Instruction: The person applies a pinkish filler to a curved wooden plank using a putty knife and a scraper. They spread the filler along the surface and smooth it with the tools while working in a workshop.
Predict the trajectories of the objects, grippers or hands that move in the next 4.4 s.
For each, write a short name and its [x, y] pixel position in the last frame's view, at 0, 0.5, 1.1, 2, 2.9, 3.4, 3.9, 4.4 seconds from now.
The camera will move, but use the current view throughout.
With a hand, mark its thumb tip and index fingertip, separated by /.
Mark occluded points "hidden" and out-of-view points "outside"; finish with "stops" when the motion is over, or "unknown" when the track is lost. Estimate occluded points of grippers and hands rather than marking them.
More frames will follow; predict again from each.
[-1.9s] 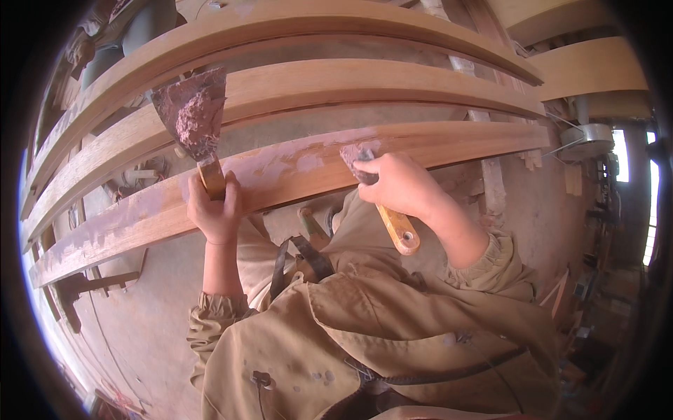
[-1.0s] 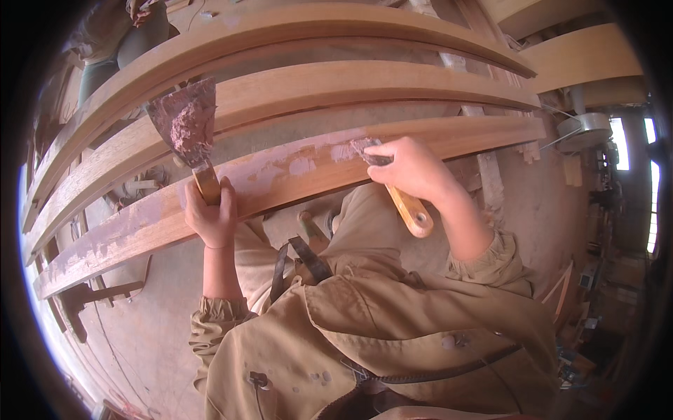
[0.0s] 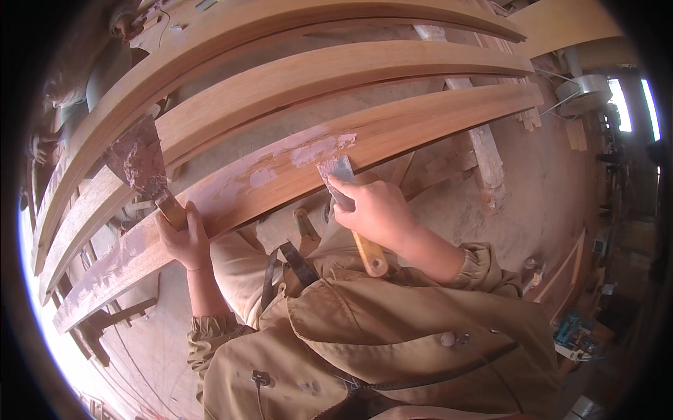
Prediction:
wide scraper with wooden handle and lump of pink filler: [151, 180] [153, 180] [155, 178] [154, 178] [277, 200] [260, 196] [293, 205] [258, 186]
narrow putty knife with wooden handle: [352, 213] [388, 181] [392, 190] [395, 115] [321, 192] [381, 175] [369, 150] [411, 108]
left hand: [188, 202]/[174, 205] [191, 202]/[176, 206] [192, 202]/[179, 208] [191, 201]/[177, 208] [297, 250]/[289, 239] [270, 249]/[274, 236] [295, 250]/[294, 240] [268, 227]/[267, 220]
right hand: [341, 205]/[335, 176] [366, 164]/[361, 142] [382, 191]/[366, 165] [384, 122]/[369, 120] [313, 205]/[310, 171] [375, 180]/[375, 153] [370, 162]/[346, 142] [412, 116]/[395, 94]

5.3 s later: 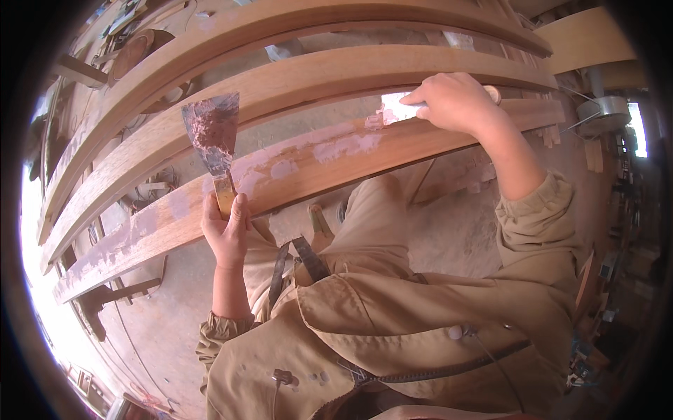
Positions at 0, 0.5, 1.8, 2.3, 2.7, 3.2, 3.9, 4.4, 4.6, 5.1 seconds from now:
narrow putty knife with wooden handle: [435, 103] [426, 113] [447, 107] [448, 151] [414, 166] [425, 155] [426, 151] [440, 151] [442, 171] [437, 170]
right hand: [421, 111]/[405, 102] [422, 120]/[403, 110] [440, 112]/[423, 101] [436, 145]/[431, 129] [403, 157]/[413, 138] [410, 142]/[416, 128] [411, 142]/[415, 127] [423, 139]/[419, 125] [429, 165]/[423, 148] [425, 165]/[418, 144]

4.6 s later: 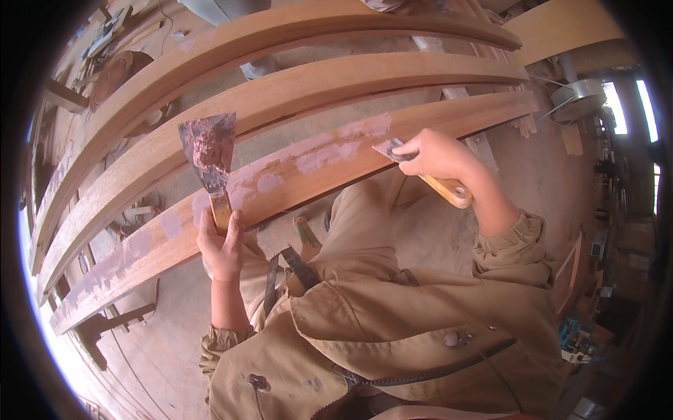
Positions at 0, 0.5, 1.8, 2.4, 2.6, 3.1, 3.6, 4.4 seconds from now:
wide scraper with wooden handle and lump of pink filler: [212, 173] [210, 174] [199, 177] [197, 174] [196, 176] [201, 172] stops
narrow putty knife with wooden handle: [420, 170] [415, 170] [441, 164] [438, 160] [438, 172] [443, 160] [428, 163] [421, 161]
left hand: [236, 211]/[229, 212] [232, 211]/[228, 213] [222, 212]/[218, 216] [222, 211]/[218, 215] [221, 212]/[218, 217] [223, 210]/[221, 216] stops
right hand: [406, 166]/[399, 150] [403, 166]/[394, 147] [430, 155]/[432, 138] [430, 153]/[426, 138] [430, 160]/[424, 144] [433, 152]/[425, 138] [419, 152]/[415, 136] [410, 157]/[403, 137]

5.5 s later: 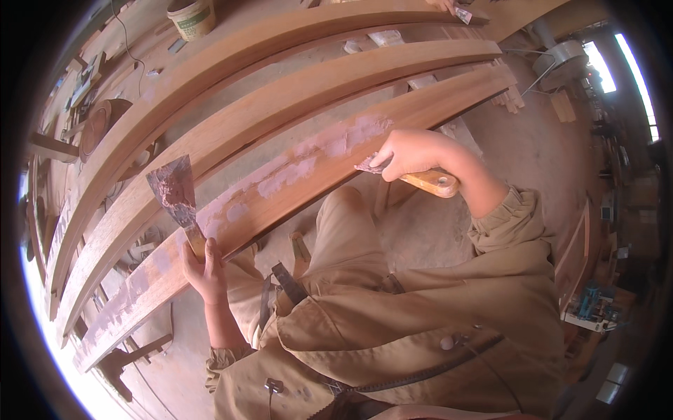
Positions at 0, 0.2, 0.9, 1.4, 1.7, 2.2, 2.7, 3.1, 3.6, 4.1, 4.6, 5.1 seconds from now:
narrow putty knife with wooden handle: [403, 174] [418, 139] [396, 149] [396, 152] [391, 161] [398, 127] [427, 132] [415, 149] [418, 140] [422, 157] [430, 140] [431, 132]
right hand: [391, 173]/[374, 162] [401, 133]/[396, 121] [386, 136]/[384, 125] [377, 141]/[373, 127] [380, 152]/[375, 133] [385, 127]/[378, 120] [417, 132]/[408, 115] [409, 150]/[401, 127] [415, 136]/[402, 124] [416, 150]/[397, 135] [421, 141]/[414, 118] [427, 129]/[413, 118]

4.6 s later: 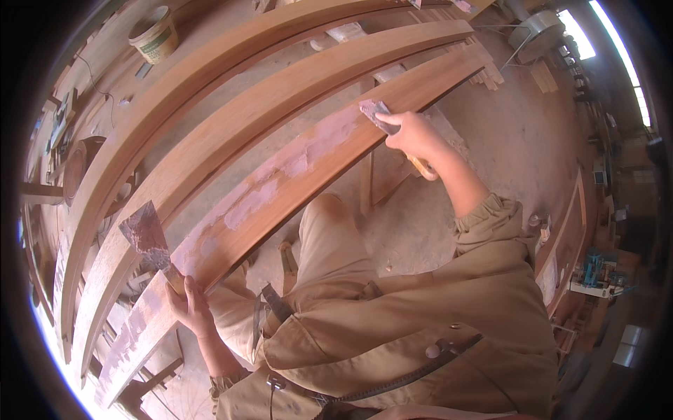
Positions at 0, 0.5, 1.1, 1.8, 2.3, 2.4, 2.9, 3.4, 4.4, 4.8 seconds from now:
wide scraper with wooden handle and lump of pink filler: [156, 251] [151, 256] [149, 257] [145, 258] [145, 262] [146, 261] [149, 254] [267, 213] [176, 134] [217, 118]
narrow putty knife with wooden handle: [400, 138] [399, 129] [445, 117] [413, 138] [417, 110] [413, 114] [411, 180] [315, 210] [215, 154] [264, 130]
left hand: [185, 277]/[185, 279] [181, 280]/[180, 278] [178, 283]/[174, 277] [175, 281]/[174, 280] [177, 282]/[181, 284] [178, 279]/[178, 278] [182, 271]/[182, 274] [298, 261]/[280, 236] [213, 173]/[194, 160] [269, 145]/[251, 143]
right hand: [390, 140]/[379, 116] [393, 127]/[378, 116] [435, 114]/[420, 95] [409, 137]/[396, 113] [411, 112]/[398, 104] [409, 114]/[398, 106] [404, 173]/[388, 160] [316, 210]/[294, 194] [383, 292]/[380, 297] [419, 229]/[418, 236]

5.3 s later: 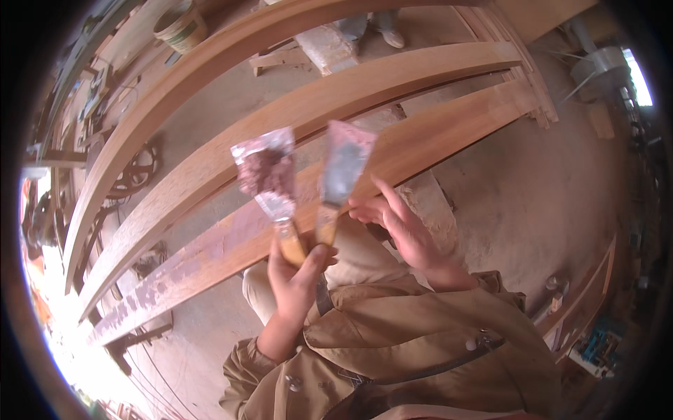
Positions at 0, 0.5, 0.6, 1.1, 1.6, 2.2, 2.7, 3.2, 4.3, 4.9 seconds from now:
wide scraper with wooden handle and lump of pink filler: [277, 199] [208, 198] [184, 207] [199, 198] [204, 205] [251, 170] [249, 179] [233, 187] [229, 183] [234, 180]
narrow putty knife with wooden handle: [333, 196] [422, 155] [406, 156] [413, 148] [409, 143] [419, 137] [415, 116] [402, 135] [387, 142] [397, 134]
left hand: [321, 248]/[303, 227] [258, 228]/[252, 226] [238, 224]/[233, 227] [245, 216]/[232, 216] [250, 219]/[239, 220] [275, 214]/[257, 207] [276, 211]/[259, 210] [264, 215]/[253, 219] [261, 212]/[251, 216] [265, 211]/[253, 214]
right hand: [387, 211]/[367, 189] [406, 155]/[395, 136] [388, 164]/[378, 135] [396, 157]/[380, 136] [397, 159]/[380, 142] [410, 154]/[390, 139] [398, 139]/[387, 127] [384, 154]/[370, 142] [369, 156]/[355, 145] [369, 153]/[355, 144]

